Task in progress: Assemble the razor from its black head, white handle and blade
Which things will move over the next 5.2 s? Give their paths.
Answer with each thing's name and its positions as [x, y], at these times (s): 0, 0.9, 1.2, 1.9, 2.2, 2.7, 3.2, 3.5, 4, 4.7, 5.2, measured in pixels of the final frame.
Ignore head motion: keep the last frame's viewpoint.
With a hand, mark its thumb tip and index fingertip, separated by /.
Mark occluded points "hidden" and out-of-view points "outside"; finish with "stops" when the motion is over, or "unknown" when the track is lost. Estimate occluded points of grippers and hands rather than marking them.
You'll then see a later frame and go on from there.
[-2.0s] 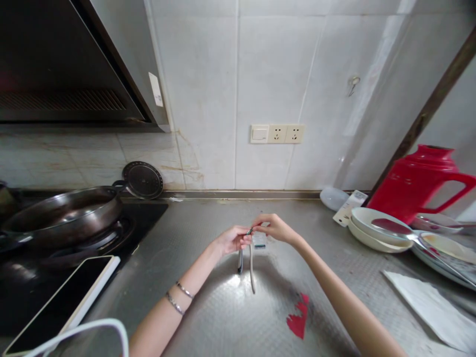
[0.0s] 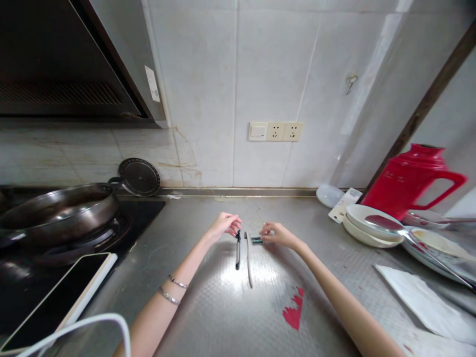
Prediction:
black and silver razor: [238, 250] [238, 248] [237, 245] [306, 241] [307, 241] [309, 246] stops
white toothbrush-like handle: [248, 260] [248, 260] [248, 260] [252, 258] [250, 254] [286, 255] [334, 254] [329, 254] [323, 254] stops
clear case of green razor blades: [256, 238] [258, 240] [258, 240] [258, 240] [258, 240] [258, 240] [258, 240] [257, 237] [257, 237] [293, 251] [328, 242]
left hand: [240, 216]/[242, 223] [228, 232]/[225, 243] [229, 245]/[226, 254] [250, 265]/[247, 269] [247, 259]/[244, 265] [281, 265]/[276, 267] [256, 248]/[254, 229] [254, 247]/[249, 223] [253, 243]/[253, 226] [280, 261]/[278, 239] [229, 233]/[230, 226]
right hand: [263, 238]/[260, 236] [237, 256]/[242, 254] [241, 251]/[243, 251] [311, 250]/[313, 255] [305, 246]/[309, 252] [278, 250]/[280, 260] [319, 243]/[323, 250] [315, 244]/[318, 251] [317, 236]/[319, 242] [300, 262]/[291, 242] [336, 250]/[323, 234]

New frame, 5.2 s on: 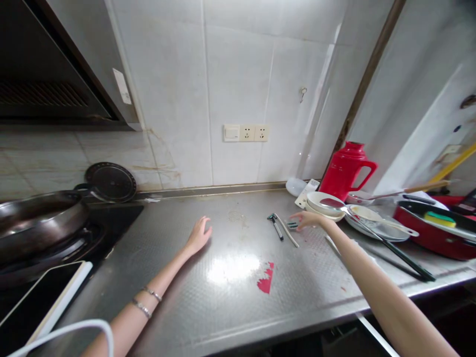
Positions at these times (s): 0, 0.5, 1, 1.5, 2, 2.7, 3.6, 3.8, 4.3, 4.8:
black and silver razor: [276, 227] [276, 227] [276, 227] [276, 227] [276, 227] [276, 227] [273, 224] [262, 220] [225, 232] [207, 232]
left hand: [210, 227]/[211, 221] [206, 225]/[207, 220] [196, 225]/[198, 225] [200, 231]/[201, 231] [200, 231]/[201, 231] [200, 231]/[201, 231] [200, 230]/[201, 231] [210, 229]/[210, 231] [231, 231]/[226, 242] [210, 231]/[208, 235]
right hand: [300, 230]/[290, 218] [299, 228]/[291, 216] [251, 213]/[261, 220] [238, 228]/[243, 236] [238, 228]/[243, 236] [239, 221]/[245, 230] [277, 231]/[282, 237] [266, 230]/[271, 235] [232, 242]/[235, 243] [278, 233]/[283, 235]

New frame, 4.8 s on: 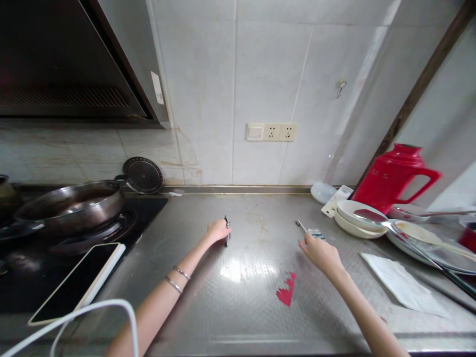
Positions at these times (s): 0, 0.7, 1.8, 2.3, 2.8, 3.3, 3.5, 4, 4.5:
white toothbrush-like handle: [306, 233] [294, 232] [240, 239] [243, 243] stops
clear case of green razor blades: [316, 234] [316, 234] [316, 234] [317, 234] [315, 232] [269, 237] [264, 238] [254, 232] [253, 233]
left hand: [228, 229]/[226, 233] [231, 231]/[226, 238] [231, 234]/[227, 240] [239, 229]/[236, 235] [246, 233]/[243, 235] [267, 249]/[264, 230] [264, 248]/[260, 234] [255, 239]/[251, 230] [252, 241]/[250, 226]
right hand: [301, 241]/[306, 244] [296, 238]/[300, 246] [248, 238]/[252, 243] [327, 240]/[315, 226] [322, 238]/[312, 224] [279, 244]/[267, 226] [272, 246]/[262, 229] [276, 241]/[266, 228] [275, 236]/[266, 226]

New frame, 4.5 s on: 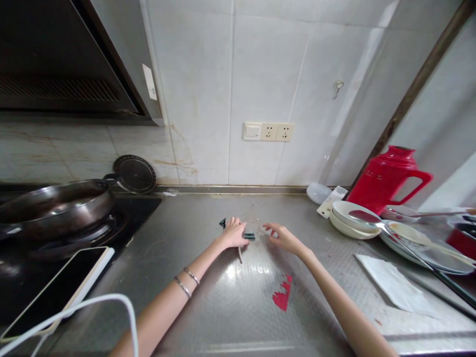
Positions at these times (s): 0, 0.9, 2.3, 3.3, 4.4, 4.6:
black and silver razor: [223, 225] [223, 225] [223, 225] [214, 216] stops
left hand: [249, 243]/[247, 228] [212, 228]/[215, 229] [220, 226]/[214, 232] [219, 210]/[224, 220] [220, 211]/[218, 224] [219, 210]/[220, 222]
right hand: [271, 238]/[263, 228] [250, 237]/[248, 225] [268, 226]/[271, 236] stops

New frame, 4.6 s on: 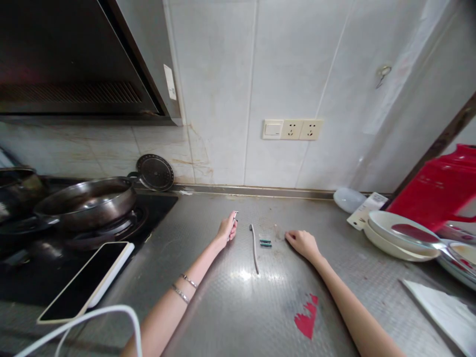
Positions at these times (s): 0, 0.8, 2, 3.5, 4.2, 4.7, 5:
black and silver razor: [234, 223] [236, 215] [243, 212] stops
white toothbrush-like handle: [254, 248] [253, 243] [269, 201] [266, 207] [270, 202] [265, 208] [274, 197]
left hand: [235, 212]/[236, 225] [244, 217]/[238, 214] [250, 215]/[252, 214] stops
right hand: [287, 234]/[292, 244] [254, 250]/[256, 253] [274, 205]/[269, 201] [275, 206]/[268, 203] [276, 205]/[269, 202] [273, 209]/[267, 203] [281, 201]/[275, 196]

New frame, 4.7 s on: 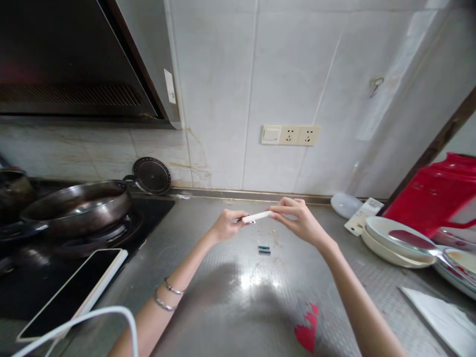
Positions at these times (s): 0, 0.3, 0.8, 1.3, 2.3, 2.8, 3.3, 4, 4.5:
black and silver razor: [241, 220] [240, 217] [241, 214] [241, 218] [243, 218] [239, 216] [242, 214] stops
white toothbrush-like handle: [265, 214] [273, 203] [271, 204] [264, 217] [265, 216] [266, 216] [262, 228] [256, 227] [265, 221]
left hand: [250, 223]/[251, 223] [249, 220]/[249, 221] [246, 215]/[247, 220] [247, 221]/[250, 223] [248, 220]/[249, 224] [246, 214]/[244, 215] stops
right hand: [273, 215]/[267, 209] [281, 206]/[275, 201] [277, 207]/[273, 208] [270, 212]/[275, 219] [271, 212]/[275, 216] [272, 225]/[272, 230] [263, 235]/[258, 242] [260, 232]/[259, 219] [265, 230]/[263, 217]

